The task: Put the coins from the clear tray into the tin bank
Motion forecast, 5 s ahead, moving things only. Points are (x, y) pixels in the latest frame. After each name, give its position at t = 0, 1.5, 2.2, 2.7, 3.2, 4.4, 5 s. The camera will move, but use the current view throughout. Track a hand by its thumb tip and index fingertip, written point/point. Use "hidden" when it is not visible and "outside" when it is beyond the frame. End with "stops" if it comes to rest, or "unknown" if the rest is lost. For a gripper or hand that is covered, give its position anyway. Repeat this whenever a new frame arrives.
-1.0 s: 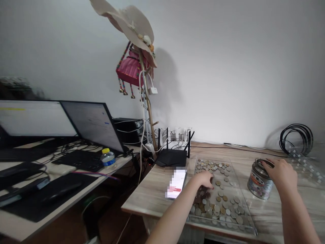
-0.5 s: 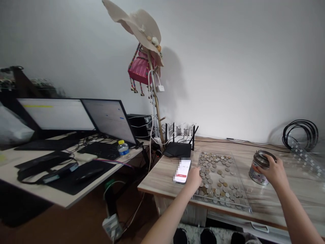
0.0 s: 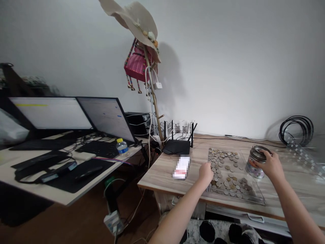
clear plastic coin tray: (231, 174) (229, 170) (228, 166) stops
left hand: (208, 171)/(211, 166) (220, 157)/(221, 153) (220, 150)/(225, 153) (223, 155)/(227, 156) (226, 155)/(229, 157) (223, 147)/(230, 153) (223, 160)/(222, 159)
right hand: (255, 160)/(261, 151) (222, 182)/(219, 170) (226, 162)/(223, 162) (232, 149)/(228, 149) (257, 143)/(258, 143) (230, 154)/(227, 154) (260, 146)/(261, 147)

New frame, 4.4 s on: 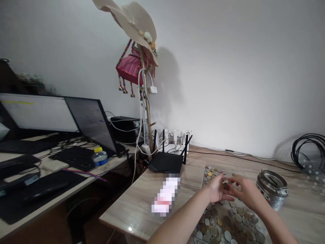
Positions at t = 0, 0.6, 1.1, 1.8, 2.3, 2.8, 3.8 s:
left hand: (223, 172)/(233, 181) (224, 190)/(222, 187) (212, 173)/(213, 175) (205, 173)/(209, 170) (205, 173)/(208, 170) (207, 173)/(209, 170) (222, 181)/(224, 182)
right hand: (233, 184)/(229, 183) (275, 176)/(277, 177) (226, 173)/(224, 173) (210, 222)/(205, 199) (206, 243)/(204, 213) outside outside/(239, 230)

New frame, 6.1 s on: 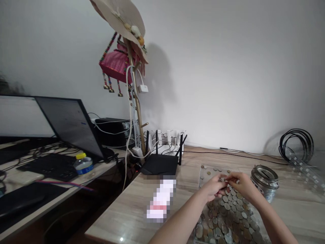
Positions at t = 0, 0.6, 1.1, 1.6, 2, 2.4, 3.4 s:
small handful of coins: (224, 181) (218, 186) (219, 184) (216, 186) (217, 188) (222, 185) (216, 187)
left hand: (229, 183)/(229, 178) (221, 183)/(223, 179) (225, 180)/(226, 175) (220, 179)/(223, 183) (221, 182)/(221, 177) (224, 177)/(227, 176) (222, 184)/(224, 179)
right hand: (228, 181)/(225, 182) (268, 172)/(267, 171) (224, 182)/(222, 183) (265, 170)/(266, 169) (265, 166)/(265, 162) (222, 183)/(222, 186) (223, 188)/(220, 187)

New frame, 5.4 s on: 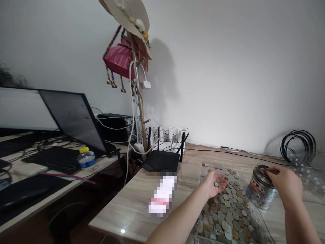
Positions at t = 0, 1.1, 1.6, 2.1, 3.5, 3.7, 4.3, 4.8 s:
left hand: (216, 170)/(225, 177) (215, 165)/(224, 171) (215, 166)/(221, 171) (217, 182)/(216, 180) (211, 206)/(211, 201) (212, 205)/(214, 199) (218, 193)/(220, 191) (221, 177)/(224, 184)

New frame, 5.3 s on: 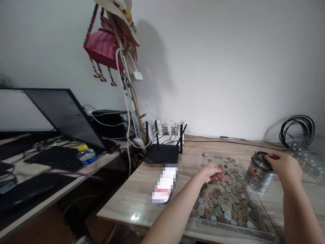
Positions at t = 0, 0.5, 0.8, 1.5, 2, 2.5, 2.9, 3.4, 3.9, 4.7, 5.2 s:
small handful of coins: (215, 174) (220, 170) (216, 174) (222, 168) (213, 170) (216, 168) hidden hidden hidden hidden hidden
left hand: (224, 171)/(223, 173) (225, 168)/(227, 169) (223, 171)/(225, 170) (226, 166)/(227, 169) (214, 159)/(218, 162) (213, 152)/(225, 158) (216, 166)/(215, 164) (216, 181)/(218, 179) (215, 183)/(217, 179) (220, 176)/(218, 171) (217, 177)/(218, 175)
right hand: (267, 156)/(270, 158) (227, 166)/(224, 166) (268, 156)/(269, 156) (229, 166)/(226, 166) (268, 157)/(268, 155) (221, 168)/(222, 169) (265, 157)/(269, 160) (228, 176)/(227, 174) (228, 186)/(224, 181) (225, 183)/(223, 177) (227, 189)/(222, 182)

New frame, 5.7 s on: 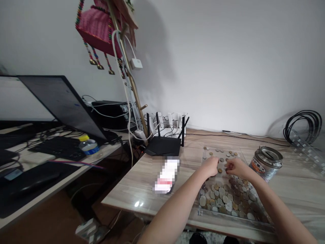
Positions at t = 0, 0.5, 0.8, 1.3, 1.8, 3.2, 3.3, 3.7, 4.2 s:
small handful of coins: (217, 165) (215, 162) hidden hidden hidden hidden hidden hidden (218, 177)
left hand: (220, 169)/(220, 164) (221, 159)/(222, 165) (213, 171)/(212, 171) (213, 175)/(213, 173) (209, 184)/(214, 171) (224, 186)/(221, 182) (229, 198)/(224, 187) (229, 197)/(228, 193) (222, 171)/(222, 175)
right hand: (228, 172)/(229, 171) (234, 178)/(232, 174) (234, 187)/(231, 182) (237, 175)/(237, 173) (240, 186)/(238, 184) (238, 196)/(234, 192) (239, 197)/(237, 194) (243, 196)/(244, 195) (230, 179)/(230, 176)

